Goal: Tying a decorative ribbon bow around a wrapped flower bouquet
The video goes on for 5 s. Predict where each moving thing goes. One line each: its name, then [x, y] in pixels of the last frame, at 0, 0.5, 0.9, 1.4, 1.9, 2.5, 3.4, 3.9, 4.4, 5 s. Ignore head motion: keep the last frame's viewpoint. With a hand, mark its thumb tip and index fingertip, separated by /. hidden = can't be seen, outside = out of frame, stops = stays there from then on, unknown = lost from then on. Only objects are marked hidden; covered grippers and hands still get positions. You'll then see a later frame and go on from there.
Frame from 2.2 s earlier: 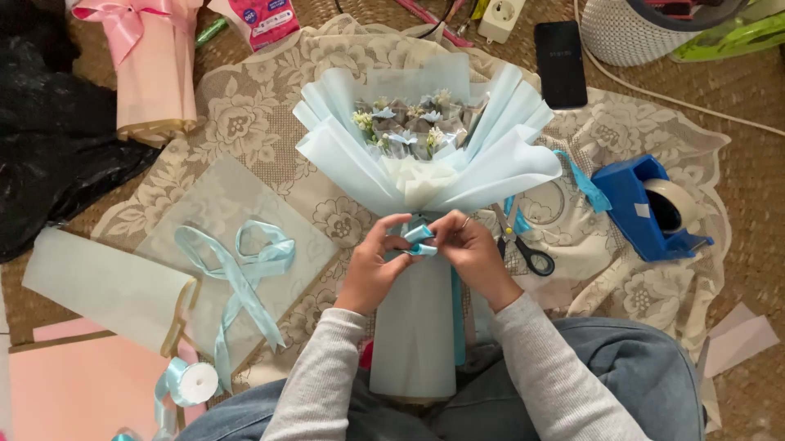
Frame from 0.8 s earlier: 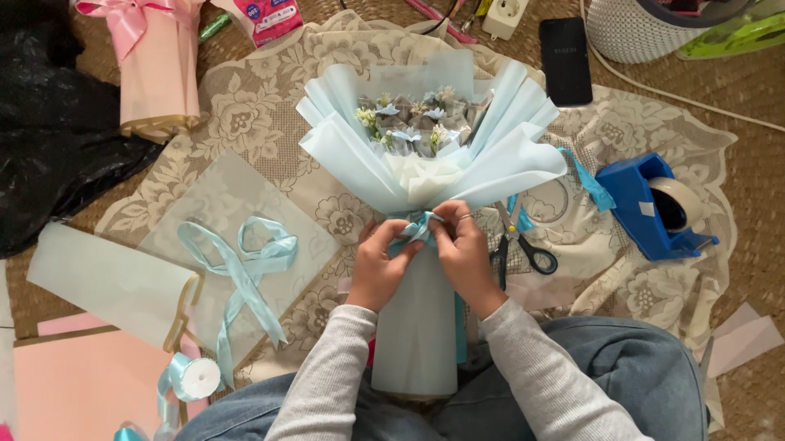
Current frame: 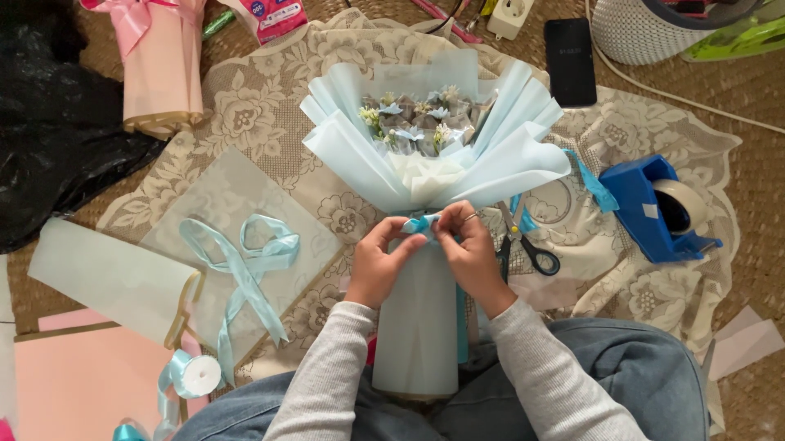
left hand: [423, 237]/[415, 224] [422, 241]/[413, 227] [425, 241]/[413, 223] [425, 243]/[416, 230] [420, 236]/[413, 230] [420, 234]/[412, 230] [414, 228]/[416, 225] [409, 225]/[407, 223] [384, 219]/[385, 220] [389, 220]/[380, 215]
right hand: [435, 225]/[441, 224] [436, 221]/[442, 224] [433, 224]/[434, 222] [429, 261]/[429, 244] [443, 252]/[447, 227] [435, 245]/[433, 242] [444, 232]/[439, 234] [450, 231]/[446, 229] [464, 222]/[459, 222] [457, 223]/[460, 234]

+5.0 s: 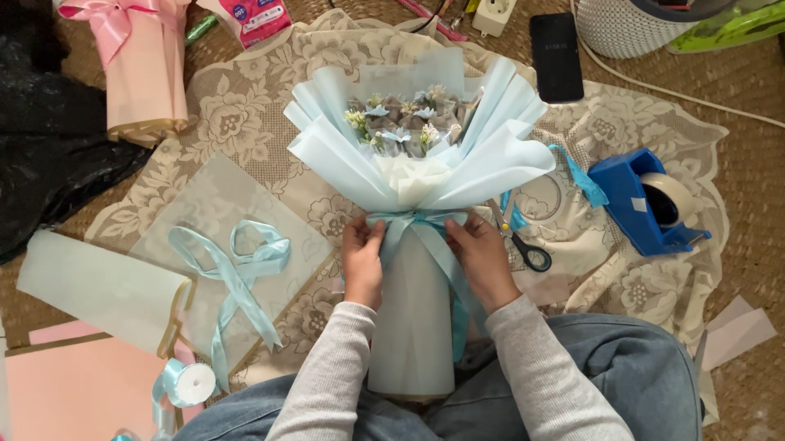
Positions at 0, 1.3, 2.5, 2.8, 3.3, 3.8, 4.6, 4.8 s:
left hand: [379, 220]/[370, 215] [367, 223]/[340, 230] [401, 231]/[408, 203] [412, 221]/[405, 221] [411, 214]/[406, 211] [412, 214]/[409, 217] [413, 219]/[404, 217] [400, 214]/[363, 209]
right hand: [447, 220]/[451, 231] [467, 206]/[471, 218] [439, 240]/[429, 221] [427, 238]/[432, 218] [436, 234]/[455, 209] [466, 199]/[469, 202] [459, 232]/[462, 219] [460, 218]/[466, 209]

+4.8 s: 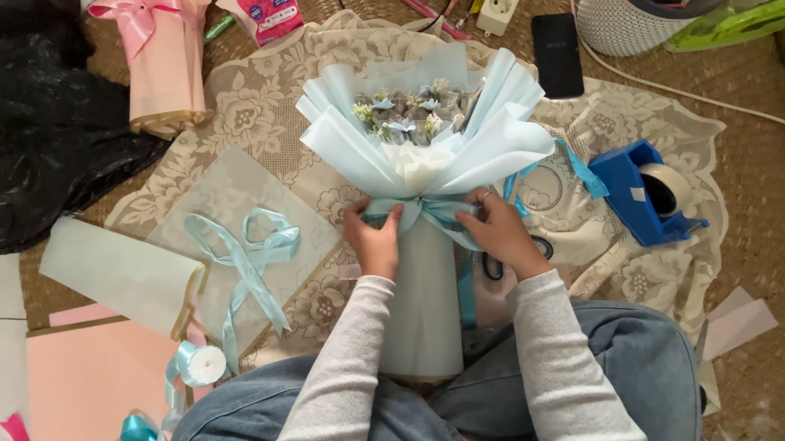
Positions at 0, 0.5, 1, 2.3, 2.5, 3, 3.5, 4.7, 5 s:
left hand: [402, 208]/[366, 202] [401, 199]/[375, 207] [398, 208]/[387, 209] [371, 176]/[364, 185] [378, 184]/[371, 185] [365, 197]/[360, 203] [363, 205]/[361, 212] [421, 226]/[420, 214] [420, 218]/[416, 217]
right hand: [460, 212]/[465, 204] [442, 230]/[448, 225] [454, 213]/[458, 213] [457, 211]/[453, 204] [448, 216]/[453, 207] [469, 205]/[464, 195] [468, 198]/[470, 200] [425, 220]/[424, 211] [430, 221]/[425, 211]

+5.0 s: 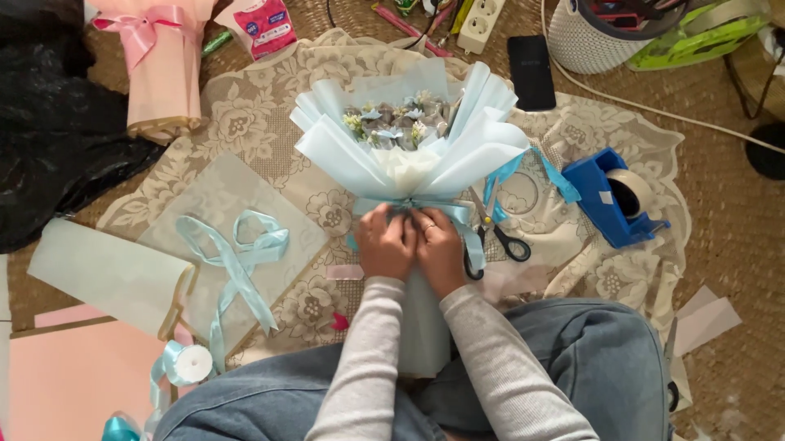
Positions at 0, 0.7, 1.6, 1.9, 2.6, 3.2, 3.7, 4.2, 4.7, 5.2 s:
left hand: [407, 219]/[403, 218] [409, 204]/[404, 203] [407, 224]/[389, 224] [400, 242]/[391, 233] [373, 211]/[374, 206] [408, 228]/[405, 202] [384, 198]/[387, 202] [388, 204]/[389, 196] [386, 202]/[387, 194] [384, 216]/[387, 209]
right hand: [415, 222]/[411, 212] [407, 203]/[410, 198] [412, 224]/[403, 214] [409, 234]/[399, 223] [406, 225]/[414, 216] [415, 224]/[412, 217] [413, 221]/[412, 217] [404, 231]/[402, 211] [400, 231]/[393, 226] [432, 210]/[425, 205]

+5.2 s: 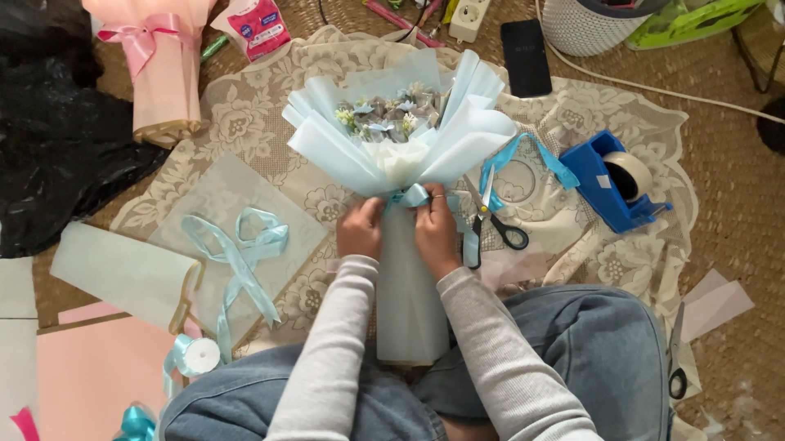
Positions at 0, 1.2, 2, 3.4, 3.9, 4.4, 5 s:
left hand: [380, 208]/[384, 201] [382, 209]/[373, 205] [361, 213]/[372, 191] [362, 204]/[363, 199] [378, 207]/[358, 202] [392, 206]/[387, 206] [401, 218]/[393, 222]
right hand: [425, 198]/[417, 194] [397, 215]/[399, 213] [413, 218]/[410, 213] [456, 187]/[456, 194] [454, 192]/[444, 176] [408, 219]/[397, 197] [411, 205]/[406, 198]

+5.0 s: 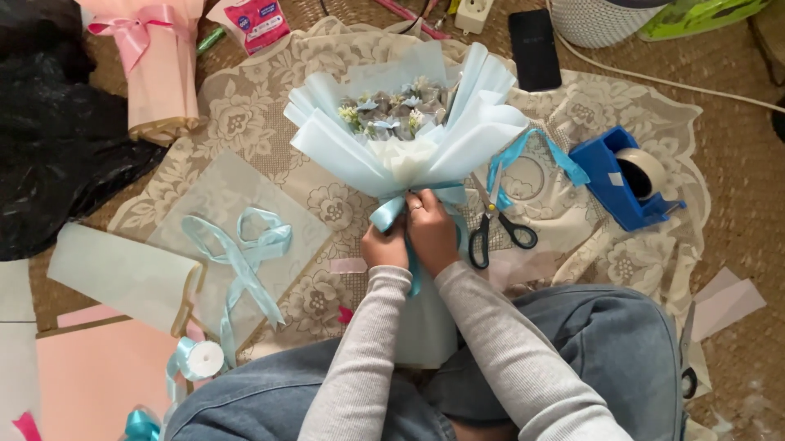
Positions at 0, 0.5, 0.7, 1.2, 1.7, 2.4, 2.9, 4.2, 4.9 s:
left hand: [403, 216]/[395, 220] [401, 233]/[395, 231] [403, 238]/[395, 238] [381, 196]/[374, 190] [403, 218]/[392, 201] [405, 209]/[400, 208] [416, 235]/[413, 220] [403, 193]/[403, 194] [399, 201]/[405, 196]
right hand: [413, 203]/[408, 196] [412, 208]/[405, 197] [411, 209]/[404, 198] [411, 200]/[404, 194] [408, 203]/[404, 193] [407, 199]/[405, 197] [401, 206]/[402, 196] [424, 208]/[424, 204] [435, 221]/[445, 211]

